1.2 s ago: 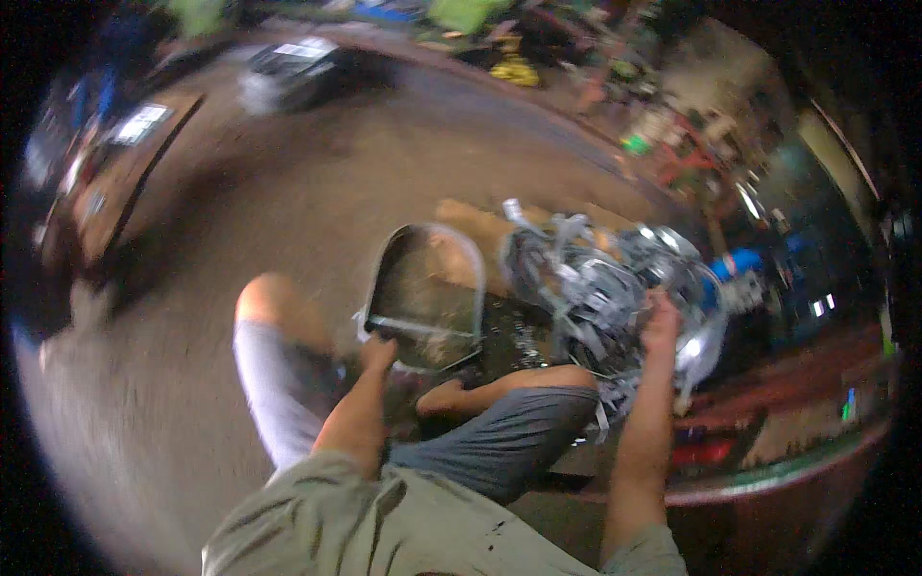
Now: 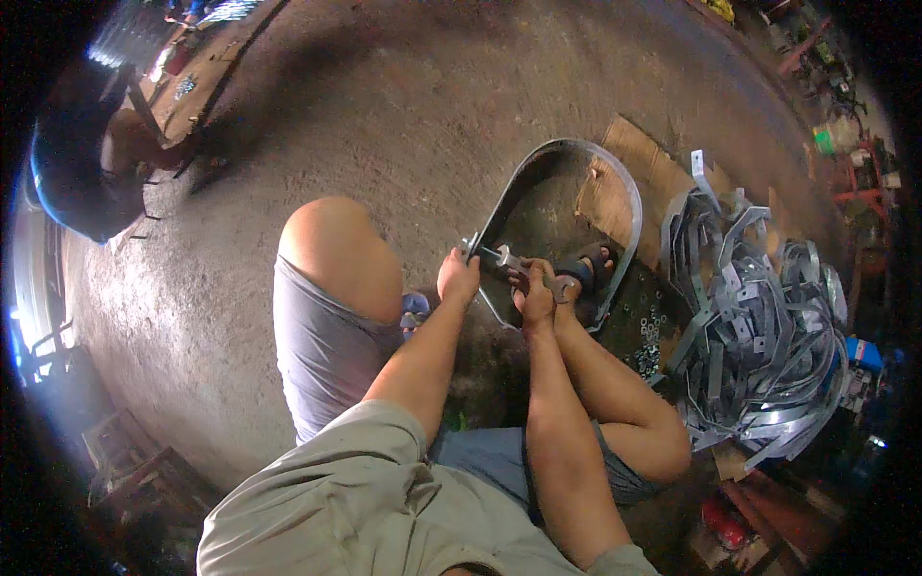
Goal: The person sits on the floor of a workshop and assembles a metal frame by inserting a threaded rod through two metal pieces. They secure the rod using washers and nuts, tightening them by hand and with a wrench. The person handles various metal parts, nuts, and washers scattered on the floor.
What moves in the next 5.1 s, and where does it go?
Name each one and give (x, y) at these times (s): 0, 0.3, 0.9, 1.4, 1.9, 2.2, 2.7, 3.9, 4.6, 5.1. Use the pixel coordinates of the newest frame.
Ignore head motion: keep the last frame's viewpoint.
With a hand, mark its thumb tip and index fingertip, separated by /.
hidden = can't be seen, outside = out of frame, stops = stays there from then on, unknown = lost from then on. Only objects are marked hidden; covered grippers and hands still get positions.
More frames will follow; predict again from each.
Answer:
silver open-ended wrench: (534, 276) (535, 274) (501, 268) (549, 226) (502, 266) (536, 237) (545, 217) (543, 215) (543, 215) hidden
left hand: (476, 258)/(460, 253) (469, 256)/(463, 259) (473, 273)/(467, 259) (460, 241)/(455, 255) (471, 244)/(464, 253) (469, 258)/(458, 268) (513, 167)/(503, 162) (535, 145)/(538, 137) (548, 145)/(542, 138) (559, 155)/(552, 147)
right hand: (536, 261)/(523, 262) (542, 263)/(526, 263) (497, 255)/(492, 255) (571, 206)/(550, 218) (498, 251)/(490, 252) (556, 218)/(533, 226) (502, 237)/(513, 227) (481, 255)/(488, 245) (545, 226)/(556, 244) (545, 219)/(552, 227)

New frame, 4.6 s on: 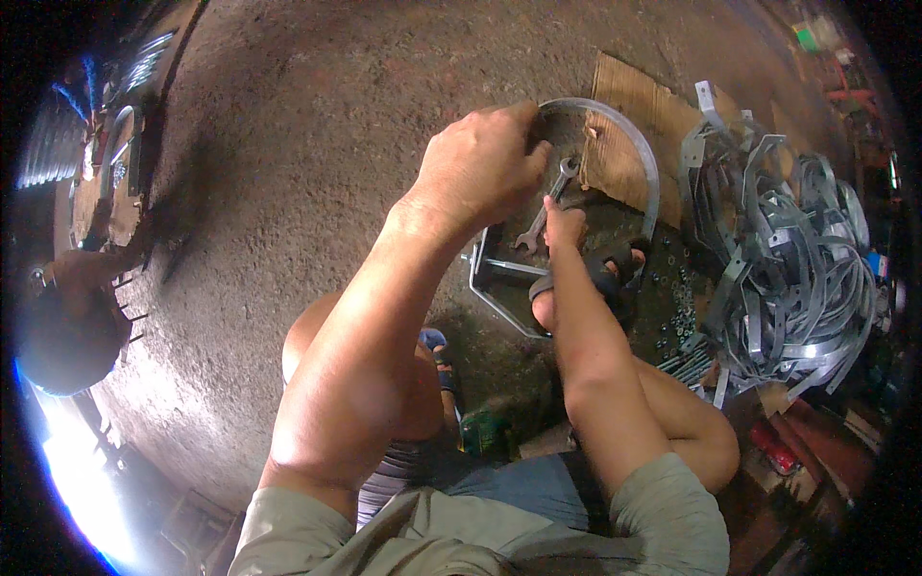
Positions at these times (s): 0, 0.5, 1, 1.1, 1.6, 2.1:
silver open-ended wrench: (547, 206) hidden hidden hidden (548, 259) (541, 291)
left hand: (542, 147)/(529, 133) (559, 155)/(544, 139) (559, 164)/(551, 145) (569, 177)/(562, 157) (683, 314)/(691, 263) (524, 201)/(508, 165)
right hand: (544, 202)/(561, 217) (543, 194)/(553, 200) (567, 241)/(570, 232) (574, 250)/(566, 242) (551, 250)/(532, 248) (569, 276)/(532, 280)

